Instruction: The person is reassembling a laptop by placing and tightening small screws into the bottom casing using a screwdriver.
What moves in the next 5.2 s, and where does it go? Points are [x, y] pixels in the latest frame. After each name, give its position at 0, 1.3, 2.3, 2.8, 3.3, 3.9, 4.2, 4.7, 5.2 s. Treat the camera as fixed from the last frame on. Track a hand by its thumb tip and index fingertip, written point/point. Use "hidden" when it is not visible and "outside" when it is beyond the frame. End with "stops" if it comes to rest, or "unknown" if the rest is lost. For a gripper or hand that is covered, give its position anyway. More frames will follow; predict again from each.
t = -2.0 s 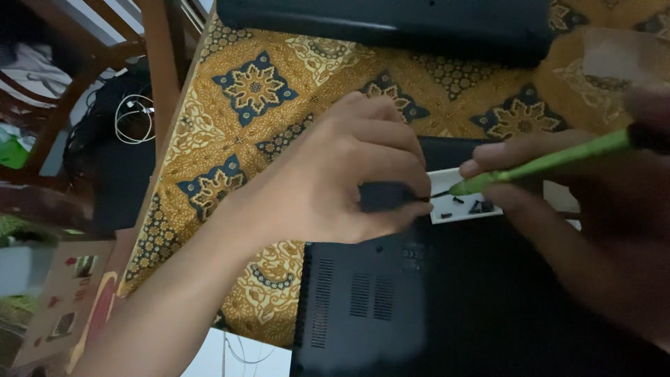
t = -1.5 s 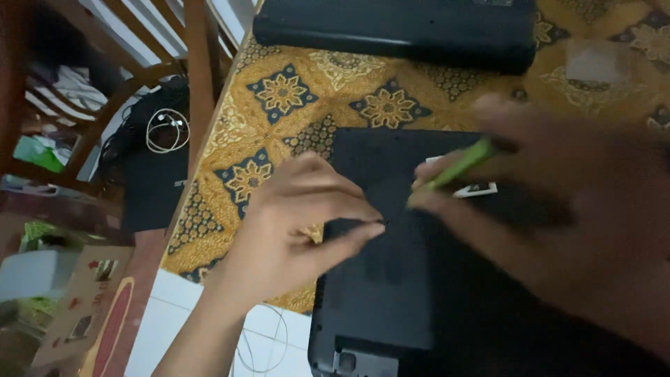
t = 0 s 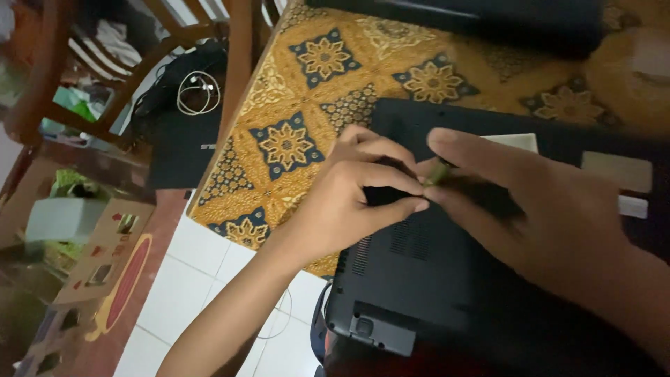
green screwdriver: [437, 172] [441, 174] [437, 171] [435, 189] [443, 186] [445, 182] [446, 181] [446, 187] [445, 189]
left hand: [428, 203]/[433, 193] [430, 203]/[439, 192] [396, 167]/[418, 148] [388, 162]/[413, 143] [392, 163]/[416, 141] stops
right hand: [446, 202]/[443, 131] [437, 201]/[436, 141] [439, 201]/[434, 133] [435, 214]/[427, 159] [433, 207]/[445, 148] [420, 200]/[441, 147] [431, 207]/[448, 142] [434, 208]/[450, 148] [436, 208]/[450, 151]

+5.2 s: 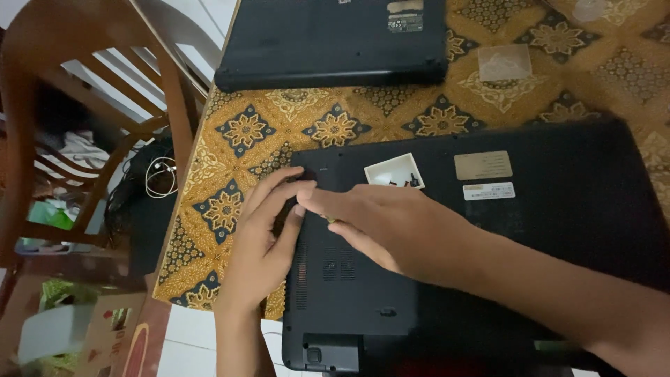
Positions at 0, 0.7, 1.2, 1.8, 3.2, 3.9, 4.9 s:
green screwdriver: [330, 219] [332, 218] [334, 217] [333, 219] hidden [333, 214] [448, 118]
right hand: [338, 234]/[311, 193] [324, 229]/[302, 200] [340, 235]/[315, 188] [333, 235]/[312, 187] [307, 214]/[346, 228] [338, 233]/[313, 192] [330, 235]/[305, 203]

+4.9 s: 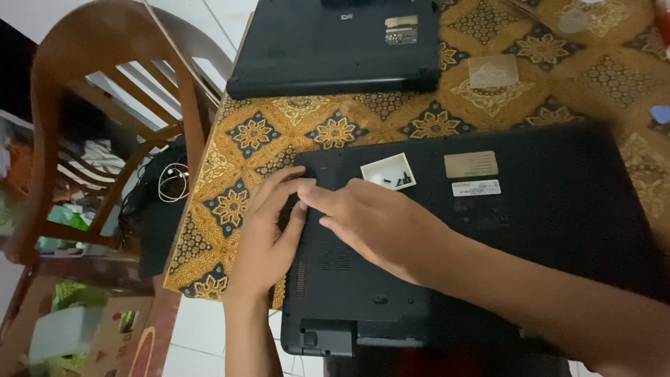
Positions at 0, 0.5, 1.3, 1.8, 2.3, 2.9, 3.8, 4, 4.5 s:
green screwdriver: [430, 116] [498, 56] [457, 128] [464, 153] [448, 164] [473, 142] [468, 146] [459, 187] [346, 224]
small white screw tray: [388, 174] [388, 174] [398, 172] [405, 178] [402, 179] [401, 174] [400, 182] stops
left hand: [302, 202]/[314, 182] [321, 185]/[323, 173] [407, 177]/[410, 136] [417, 190]/[413, 132] [418, 194]/[409, 126] [407, 177]/[402, 151] [339, 204]/[329, 199] [295, 250]/[290, 245] [268, 265]/[270, 265]
right hand: [327, 225]/[305, 194] [465, 83]/[522, 1] [446, 159]/[464, 85] [463, 192]/[468, 109] [456, 200]/[456, 129] [447, 159]/[440, 146] [450, 169]/[436, 158] [434, 214]/[414, 204] [339, 248]/[358, 185]

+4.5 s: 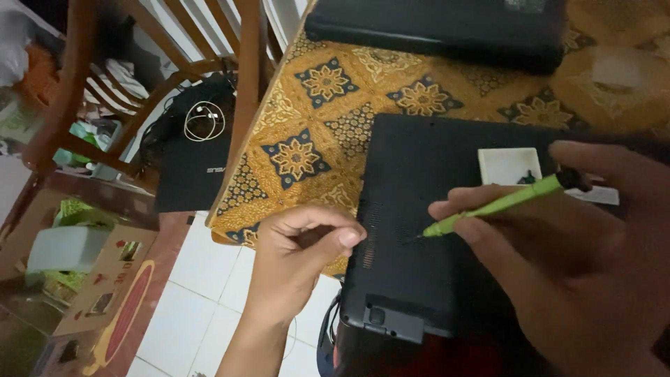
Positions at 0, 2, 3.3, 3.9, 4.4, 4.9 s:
green screwdriver: [502, 203] [569, 289] [646, 318] [543, 268] [510, 282] [521, 283]
tiny black screw: hidden [503, 293] [539, 328] hidden hidden hidden
left hand: [358, 230]/[358, 231] [499, 303]/[494, 289] [534, 334]/[529, 329] [512, 300]/[514, 276] [493, 303]/[497, 277] [494, 310]/[493, 279]
right hand: [476, 229]/[546, 159] outside [587, 348]/outside [535, 294]/[560, 232] [516, 303]/[503, 249] [504, 311]/[531, 250]

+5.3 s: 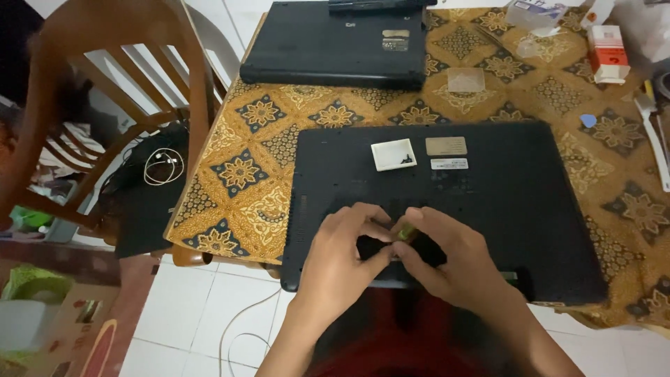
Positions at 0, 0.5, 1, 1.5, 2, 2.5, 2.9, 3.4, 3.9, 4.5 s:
green screwdriver: [405, 230] [404, 237] [403, 240] [400, 237] [404, 235] [406, 230] [385, 203] [365, 173] [366, 176] [391, 159]
large black laptop with tan and white labels: [437, 207] [437, 207] [437, 207] [437, 207] [437, 207] [443, 207] [433, 195] [421, 181] [425, 178] [437, 163]
left hand: [391, 247]/[389, 225] [388, 251]/[389, 220] [391, 253]/[392, 219] [389, 253]/[389, 216] [364, 293]/[361, 240] [315, 283]/[318, 244] [300, 247]/[302, 212] [281, 208]/[291, 180] [288, 213]/[292, 179] [308, 209]/[308, 174]
right hand: [398, 251]/[409, 210] [395, 251]/[403, 222] [397, 254]/[401, 226] [397, 251]/[398, 221] [402, 247]/[398, 217] [404, 246]/[404, 207] [385, 220]/[383, 182] [362, 192]/[366, 150] [369, 194]/[363, 154] [392, 182]/[392, 135]

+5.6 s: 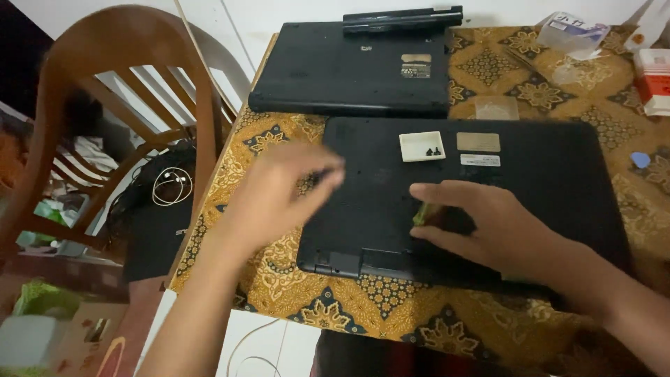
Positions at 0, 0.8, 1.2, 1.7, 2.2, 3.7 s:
green screwdriver: [423, 213] [417, 215] [420, 221] hidden hidden [475, 124]
small white screw tray: [422, 147] [422, 147] [422, 147] [422, 147] [419, 146] [425, 169]
left hand: [340, 172]/[345, 170] [373, 130]/[371, 134] [374, 131]/[371, 135] [407, 163]/[399, 118] [409, 164]/[407, 131] [416, 187]/[417, 151]
right hand: [423, 238]/[413, 181] [418, 242]/[410, 177] [423, 239]/[403, 198] [403, 243]/[410, 235] [406, 258]/[401, 196] [460, 149]/[486, 89]

